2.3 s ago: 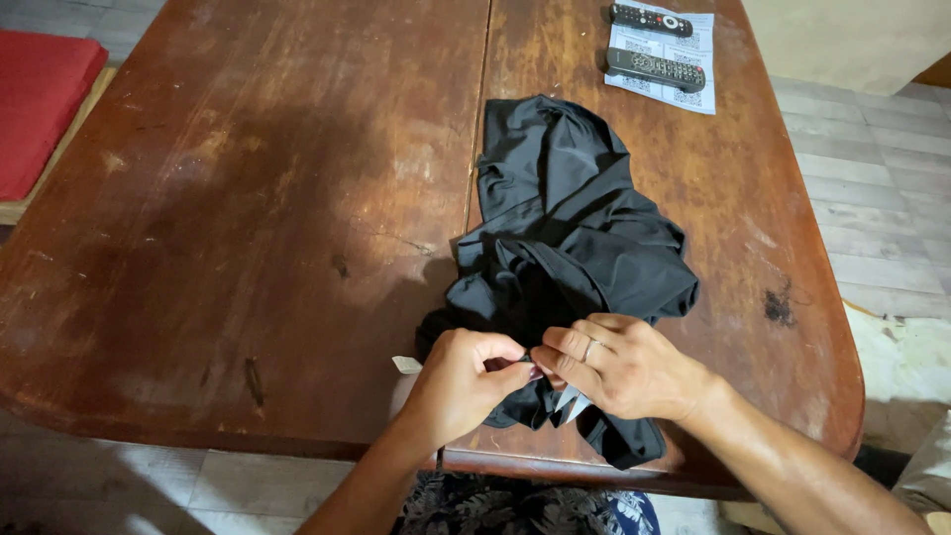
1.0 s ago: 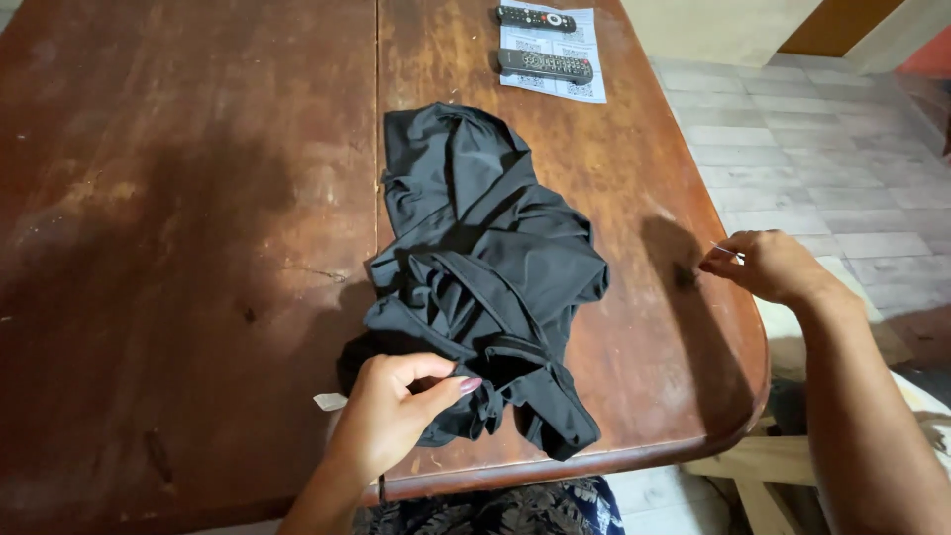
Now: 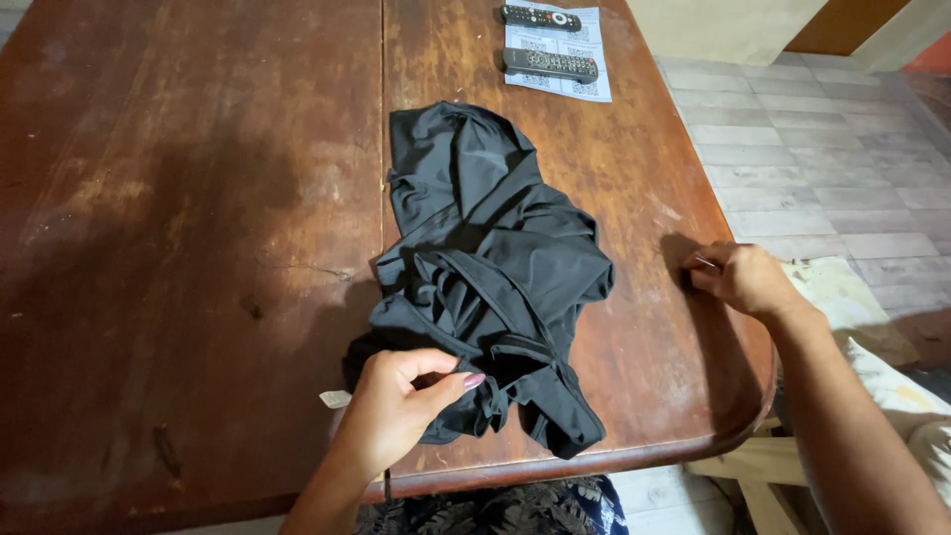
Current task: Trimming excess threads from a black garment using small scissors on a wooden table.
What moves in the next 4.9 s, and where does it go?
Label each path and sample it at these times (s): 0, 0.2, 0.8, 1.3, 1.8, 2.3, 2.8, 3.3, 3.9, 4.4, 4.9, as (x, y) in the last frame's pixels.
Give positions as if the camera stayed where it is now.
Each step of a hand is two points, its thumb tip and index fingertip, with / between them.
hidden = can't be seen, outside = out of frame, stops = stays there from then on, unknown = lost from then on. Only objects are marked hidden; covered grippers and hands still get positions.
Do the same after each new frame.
small thread scissors: (707, 263) (722, 254) (772, 227) (551, 343) (506, 361) (515, 339) (526, 325) (519, 338) (519, 338) (521, 341) (573, 345)
left hand: (478, 376)/(457, 407) (478, 374)/(436, 404) (478, 372)/(444, 401) (473, 376)/(435, 403) (465, 374)/(464, 389) (470, 377)/(426, 409) (465, 373)/(407, 401) (461, 369)/(460, 384) (445, 365)/(459, 363) (443, 368)/(453, 364) (331, 343)/(333, 314)
right hand: (695, 276)/(689, 268) (708, 273)/(696, 265) (718, 230)/(729, 240) (499, 354)/(484, 345) (458, 374)/(450, 360) (476, 331)/(479, 335) (477, 321)/(469, 324) (473, 353)/(463, 359) (472, 354)/(463, 362) (474, 355)/(460, 362) (536, 392)/(513, 351)

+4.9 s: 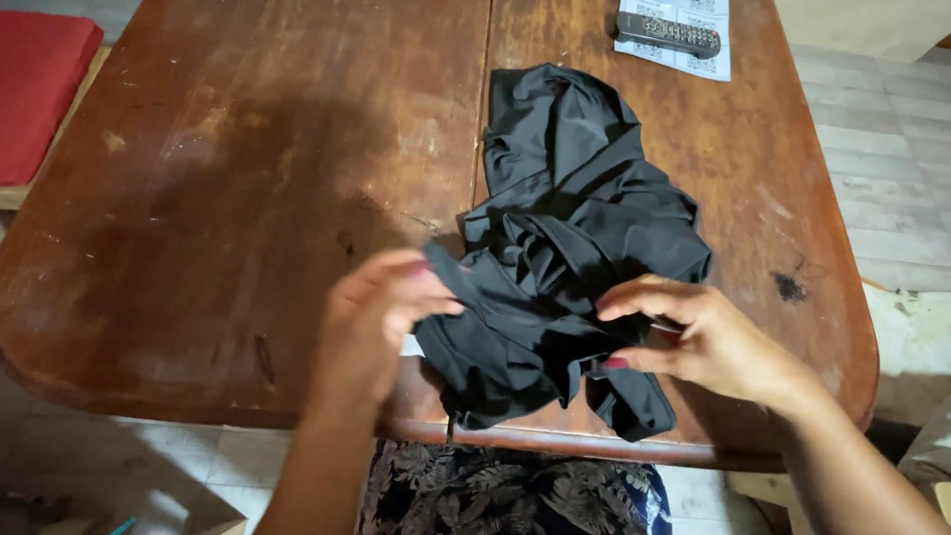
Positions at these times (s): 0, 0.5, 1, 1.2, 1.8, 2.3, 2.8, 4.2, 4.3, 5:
black garment: (565, 250) (562, 252) (565, 246) (578, 246) (586, 251) (576, 252) (567, 255) stops
small thread scissors: (666, 325) (664, 405) (769, 346) (848, 286) (753, 323) (752, 299) (721, 258) (710, 260) stops
left hand: (423, 284)/(427, 257) (384, 268)/(379, 235) (429, 390)/(454, 364) (402, 352)/(416, 335) (548, 330)/(555, 318) (528, 311)/(517, 311) (461, 318)/(438, 326) (584, 287)/(592, 289) (584, 287)/(592, 289) (584, 295)/(593, 295)
right hand: (617, 367)/(599, 322) (636, 466)/(628, 417) (708, 377)/(703, 373) (779, 294)/(785, 279) (707, 353)/(699, 350) (701, 296)/(700, 295) (676, 244)/(691, 276) (673, 227)/(676, 273) stops

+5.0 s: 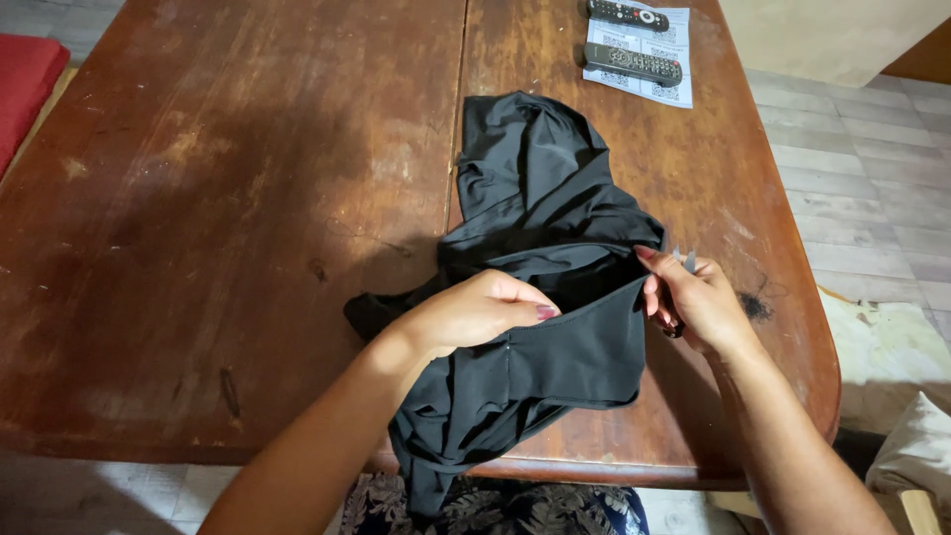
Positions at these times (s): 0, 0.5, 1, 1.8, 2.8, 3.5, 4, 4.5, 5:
small thread scissors: (681, 279) (683, 277) (683, 277) (615, 326) (643, 426) (632, 402) (624, 394) (626, 388) (629, 383)
left hand: (558, 322)/(568, 322) (541, 311)/(553, 316) (544, 323)/(550, 317) (543, 324)/(532, 332) (540, 378)/(513, 397) (552, 378)/(545, 385) (557, 387)/(542, 398) (554, 389)/(556, 392) (551, 384)/(548, 393)
right hand: (645, 250)/(648, 293) (645, 249)/(648, 293) (641, 248)/(646, 294) (570, 331)/(560, 318) (589, 396)/(590, 375) (580, 395)/(577, 377) (570, 401)/(568, 385) (572, 391)/(567, 393) (579, 394)/(572, 398)

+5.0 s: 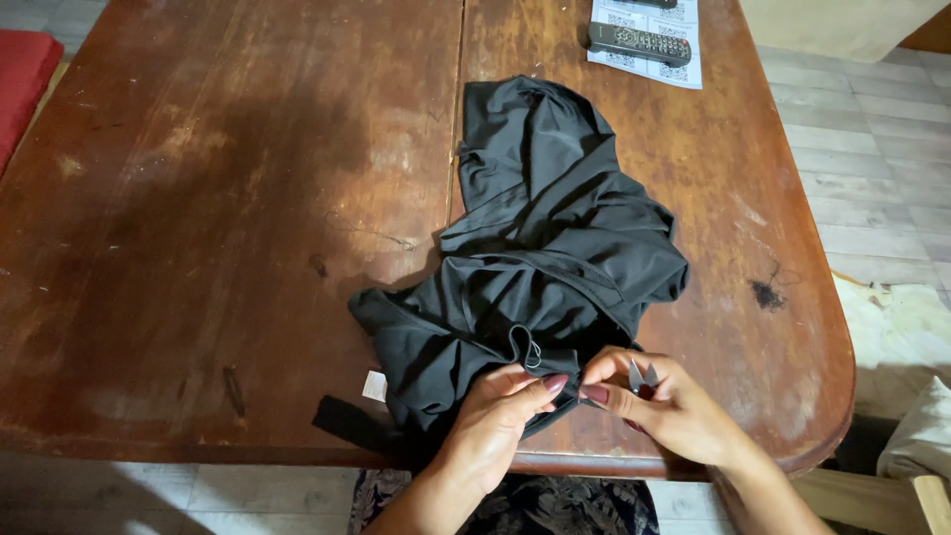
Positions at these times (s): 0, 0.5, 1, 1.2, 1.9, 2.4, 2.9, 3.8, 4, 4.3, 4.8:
small thread scissors: (642, 380) (637, 380) (630, 382) (627, 381) (634, 361) (655, 364) (659, 347) (597, 392) (592, 388) (584, 376) (581, 374)
left hand: (561, 381)/(558, 390) (562, 383)/(567, 386) (576, 400)/(567, 400) (560, 394)/(564, 379) (559, 386)/(560, 380) (548, 357)/(546, 346) (545, 355)/(549, 357) (550, 353)/(558, 359) stops
right hand: (590, 393)/(583, 396) (584, 388)/(568, 390) (586, 386)/(586, 404) (590, 385)/(581, 413) (605, 383)/(592, 393) (596, 387)/(587, 343) (611, 349)/(605, 353) (575, 399)/(552, 421) (566, 389)/(544, 396) (569, 382)/(576, 416) (567, 385)/(577, 417)

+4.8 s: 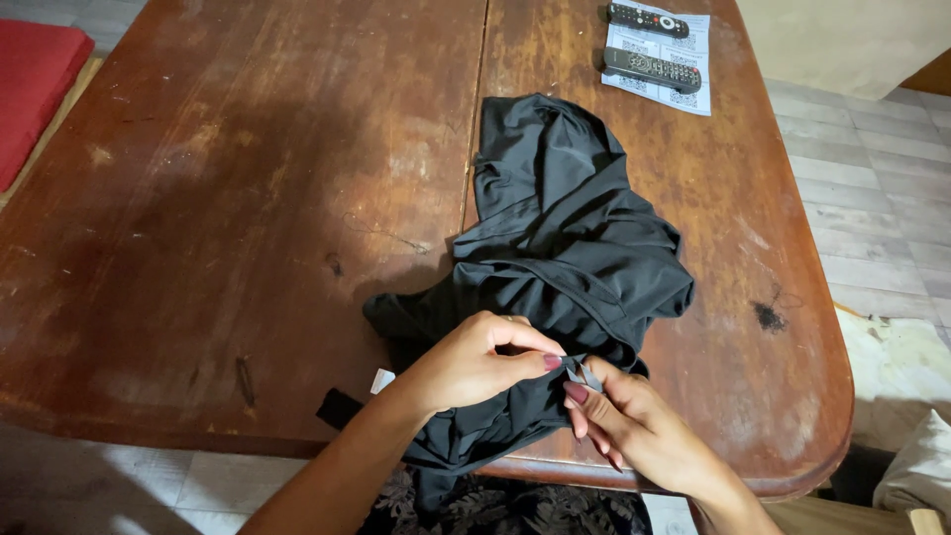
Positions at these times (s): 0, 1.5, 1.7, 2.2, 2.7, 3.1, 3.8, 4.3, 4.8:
small thread scissors: (585, 377) (584, 374) (584, 372) (583, 375) (585, 375) (597, 374) (612, 404) (615, 430) (600, 429)
left hand: (557, 360)/(569, 357) (557, 360)/(569, 359) (559, 369)/(571, 360) (557, 367)/(562, 359) (554, 367)/(561, 355) (557, 366)/(566, 354) (554, 401)/(523, 412) (557, 382)/(544, 399) (528, 390)/(528, 393)
right hand: (571, 387)/(579, 419) (569, 382)/(578, 415) (572, 382)/(578, 407) (571, 382)/(578, 417) (570, 381)/(576, 416) (574, 387)/(576, 404) (575, 383)/(586, 384) (572, 399)/(583, 393) (565, 407)/(571, 400)

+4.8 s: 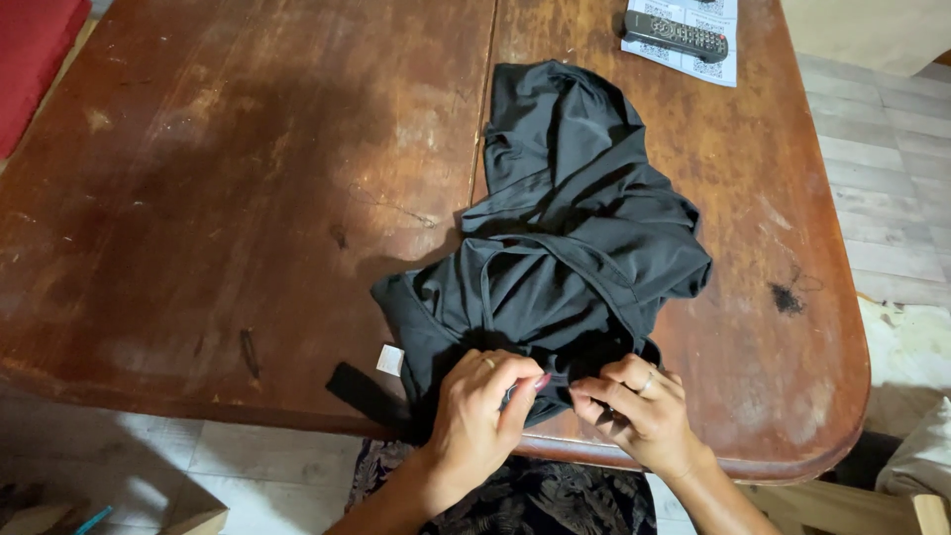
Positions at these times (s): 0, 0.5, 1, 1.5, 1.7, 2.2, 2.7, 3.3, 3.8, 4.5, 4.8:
small thread scissors: (609, 415) (588, 374) (561, 379) (558, 380) (558, 380) (603, 366) (621, 365) (633, 345) (653, 337) (651, 357) (643, 354)
left hand: (537, 374)/(536, 377) (529, 371)/(535, 377) (530, 370)/(536, 376) (533, 373)/(536, 381) (532, 372)/(535, 382) (528, 362)/(532, 366) (437, 308)/(404, 269) (551, 358)/(545, 357) (542, 352)/(534, 353) (572, 361)/(570, 350) (575, 367)/(574, 356)
right hand: (574, 391)/(580, 385) (592, 389)/(569, 378) (568, 390)/(586, 401) (562, 390)/(589, 398) (562, 387)/(592, 397) (579, 411)/(586, 375) (591, 370)/(583, 356) (592, 354)/(591, 357) (607, 335)/(606, 343) (597, 367)/(585, 348) (598, 367)/(573, 350)

